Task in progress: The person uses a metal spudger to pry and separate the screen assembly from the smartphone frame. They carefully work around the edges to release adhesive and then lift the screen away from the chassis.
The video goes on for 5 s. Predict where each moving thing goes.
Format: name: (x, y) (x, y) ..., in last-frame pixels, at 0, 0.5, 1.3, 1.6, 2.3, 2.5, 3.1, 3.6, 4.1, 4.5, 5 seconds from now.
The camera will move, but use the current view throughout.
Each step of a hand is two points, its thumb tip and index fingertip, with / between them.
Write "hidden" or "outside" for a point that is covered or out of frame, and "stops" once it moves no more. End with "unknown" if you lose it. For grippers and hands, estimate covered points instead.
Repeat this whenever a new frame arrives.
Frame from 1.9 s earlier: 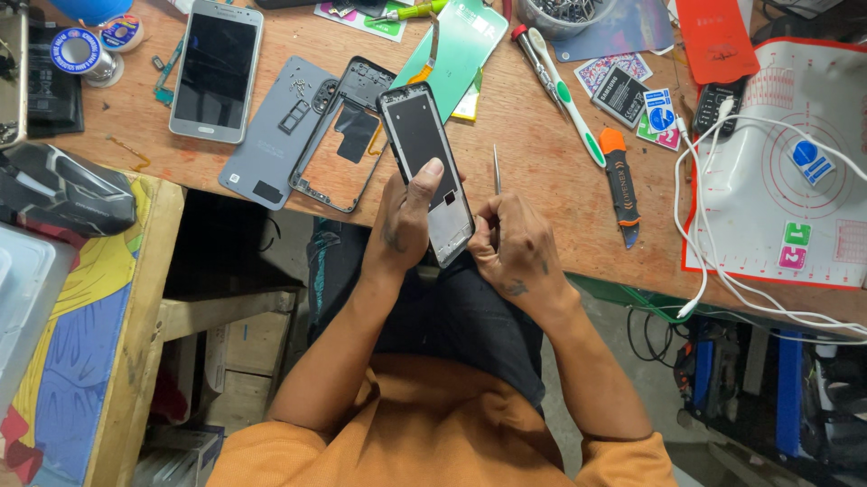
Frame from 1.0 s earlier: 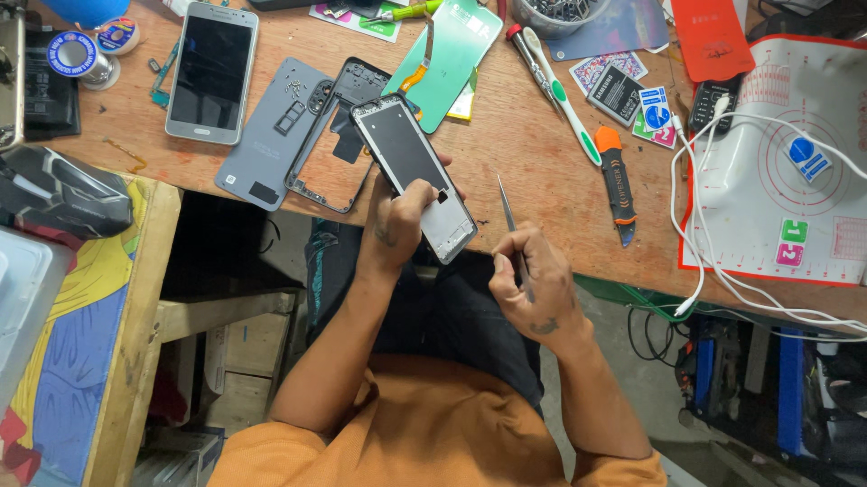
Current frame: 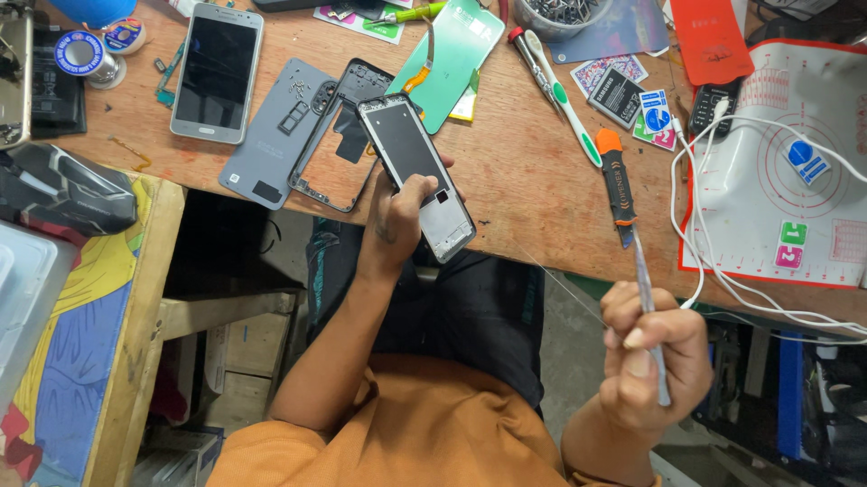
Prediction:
smartphone mid-frame chassis: (417, 177) (419, 177) (418, 187) (419, 191) (433, 198) (434, 202) (451, 224) (447, 212) stops
metal tweezers: (649, 315) (631, 292) (513, 217) (507, 195) (489, 130) (487, 120) (536, 178) (523, 242) (500, 256) (497, 240) (497, 246)
left hand: (421, 182)/(446, 176) (413, 160)/(452, 166) (422, 186)/(433, 185) (415, 190)/(449, 173) (436, 206)/(441, 201) (439, 209)/(446, 203) (460, 228)/(457, 236) (451, 206)/(414, 134) (446, 204)/(398, 123) (449, 207)/(409, 133) (446, 206)/(405, 133)
right hand: (634, 349)/(633, 341) (654, 333)/(630, 332) (475, 234)/(489, 221) (467, 205)/(486, 201) (450, 137)/(471, 137) (453, 113)/(468, 125) (535, 198)/(540, 150) (505, 225)/(515, 208) (490, 242)/(500, 240) (485, 225)/(494, 224) (487, 232)/(497, 235)

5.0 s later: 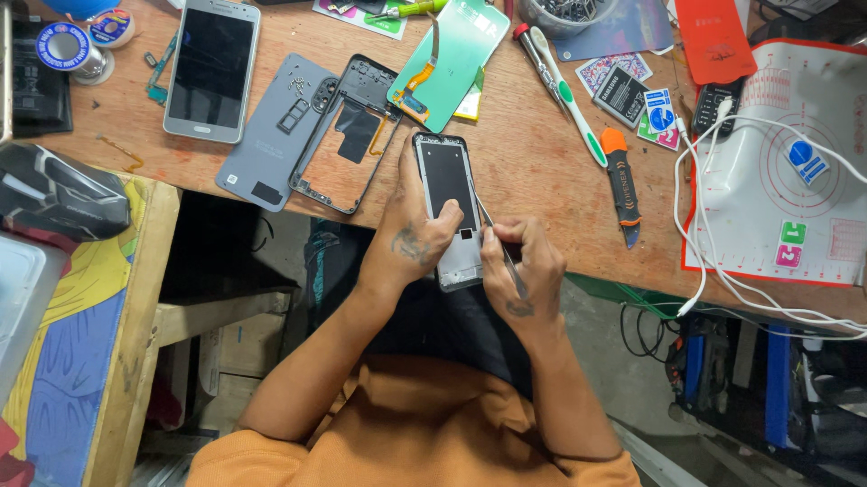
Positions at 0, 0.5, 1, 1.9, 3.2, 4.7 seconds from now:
smartphone mid-frame chassis: (448, 211) (452, 211) (460, 233) (471, 238) (453, 239) (394, 205)
metal tweezers: (501, 245) (540, 234) (525, 223) (526, 227) (558, 259) (499, 237)
left hand: (450, 204)/(407, 129) (451, 206)/(415, 130) (462, 236)/(422, 152) (473, 251)/(442, 163) (457, 234)/(417, 160) (395, 197)/(358, 112)
right hand: (491, 230)/(501, 233) (514, 231)/(521, 214) (493, 203)/(511, 207) (496, 212)/(515, 209) (527, 248)/(538, 240) (479, 241)/(492, 224)

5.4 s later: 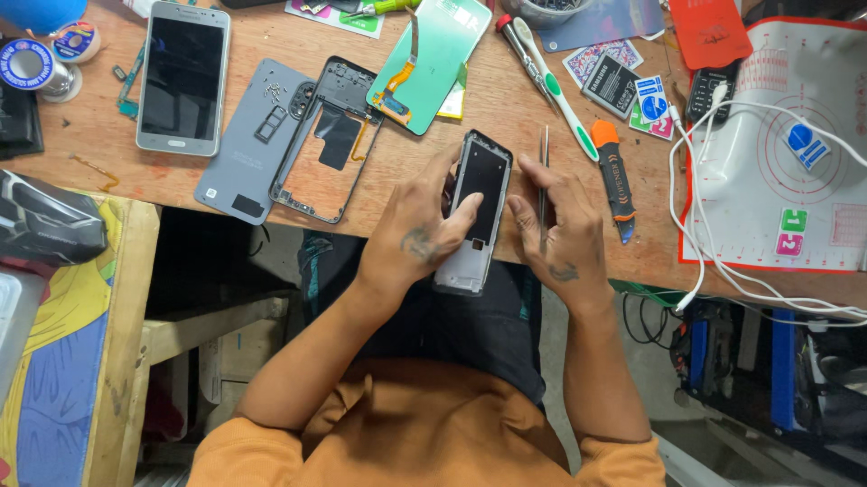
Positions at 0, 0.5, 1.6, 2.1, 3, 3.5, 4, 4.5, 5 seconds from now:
metal tweezers: (543, 189) (539, 191) (562, 200) (568, 200) (587, 198) (589, 199) (600, 207) stops
green-backed screen assembly with flex cable: (429, 62) (429, 62) (478, 47) (469, 32) (527, 174) (522, 189) (526, 194) (530, 200) (533, 201)
left hand: (472, 203)/(462, 150) (483, 141)/(450, 93) (494, 71)/(452, 15) (501, 18)/outside (462, 164)/(468, 133) (463, 157)/(467, 164) (465, 164)/(471, 169) (470, 175)/(469, 184) (480, 181)/(483, 187)
right hand: (513, 198)/(526, 160) (506, 201)/(520, 165) (528, 202)/(545, 167) (536, 198)/(553, 165) (508, 237)/(561, 166) (516, 245)/(561, 180) (530, 247)/(567, 190) stops

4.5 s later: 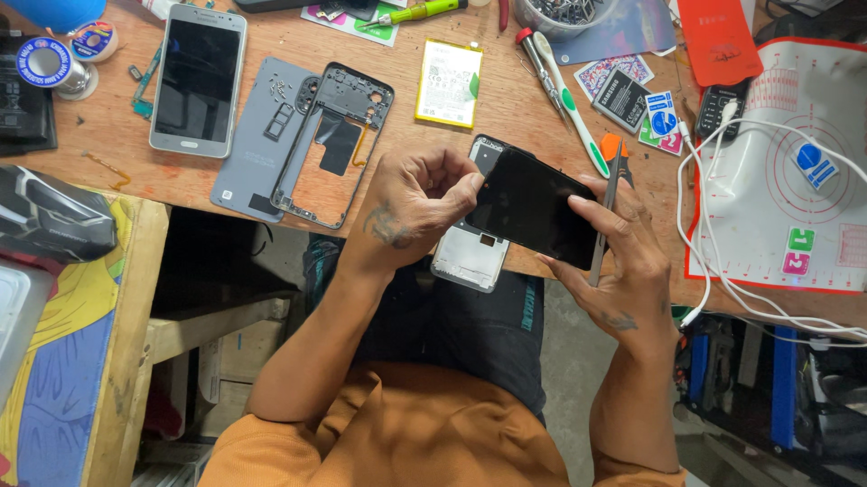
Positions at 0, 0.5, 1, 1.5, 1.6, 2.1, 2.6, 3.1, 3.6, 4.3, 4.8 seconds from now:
left hand: (478, 180)/(477, 189) (488, 187)/(491, 192) (489, 195)/(489, 202) (490, 199)/(491, 202) stops

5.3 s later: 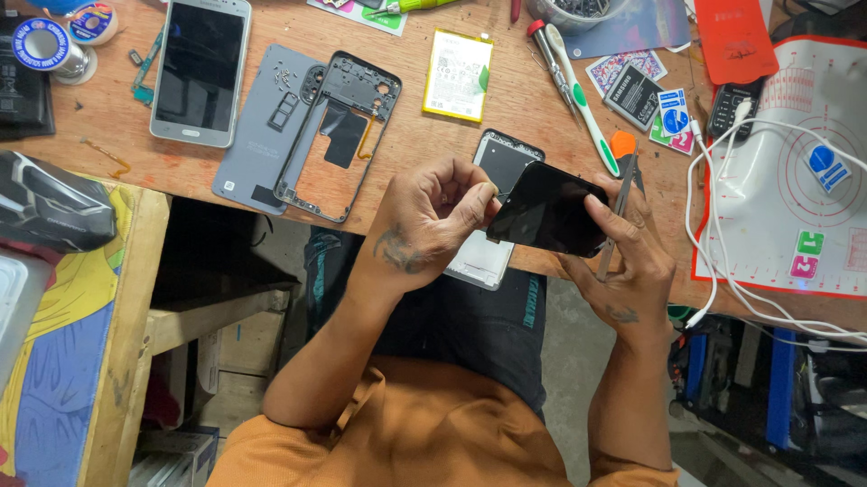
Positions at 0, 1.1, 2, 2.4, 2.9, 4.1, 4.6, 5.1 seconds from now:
metal tweezers: (618, 216) (620, 216) (628, 216) (644, 223) (652, 224) (641, 265) (621, 271) (603, 276)
green-backed screen assembly with flex cable: (550, 210) (553, 211) (563, 207) (581, 206) (588, 207) (614, 207) (621, 201) (470, 170)
left hand: (489, 191)/(492, 196) (504, 199)/(508, 200) (472, 161)/(471, 174) (453, 148)/(445, 151) (449, 142)/(438, 154) (511, 161)/(513, 154) (575, 248)/(569, 221) (456, 237)/(449, 220)
right hand: (550, 249)/(587, 200) (551, 250)/(587, 203) (560, 252)/(600, 200) (571, 251)/(618, 198) (576, 252)/(623, 201) (618, 271)/(614, 211) (619, 242)/(605, 224) (584, 275)/(571, 254)

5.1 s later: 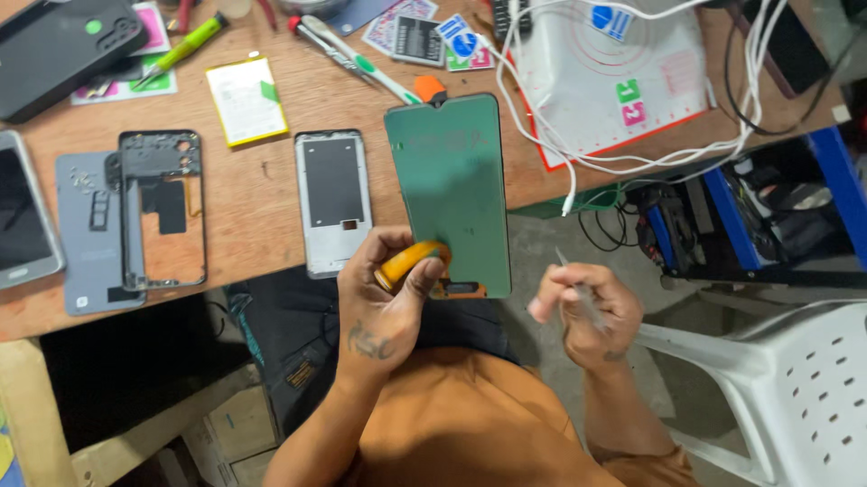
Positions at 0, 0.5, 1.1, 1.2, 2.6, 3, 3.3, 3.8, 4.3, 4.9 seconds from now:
metal tweezers: (583, 294) (564, 259) (576, 166) (572, 160) (487, 67) stops
green-backed screen assembly with flex cable: (450, 196) (524, 230) (556, 159) hidden hidden hidden hidden hidden hidden hidden
tiny black strip: (264, 172) (264, 172) (264, 172) (264, 172) (264, 172) (316, 144) (362, 119) (430, 83) (431, 94) (433, 99)
left hand: (439, 261)/(432, 245) (501, 255)/(495, 249) (486, 250)/(491, 235) (489, 247)/(494, 229) (403, 115)/(394, 86) (405, 119)/(401, 94) (403, 117)/(398, 92) (430, 111)/(439, 103) (432, 119)/(435, 118) (430, 118)/(433, 120)
right hand: (566, 292)/(554, 272) (558, 271)/(543, 264) (559, 159)/(555, 164) (556, 155)/(554, 156) (470, 99)/(476, 90) (430, 116)/(420, 103) (430, 120)/(425, 108) (449, 109)/(450, 95) (450, 116)/(451, 103) (446, 126)/(447, 110)

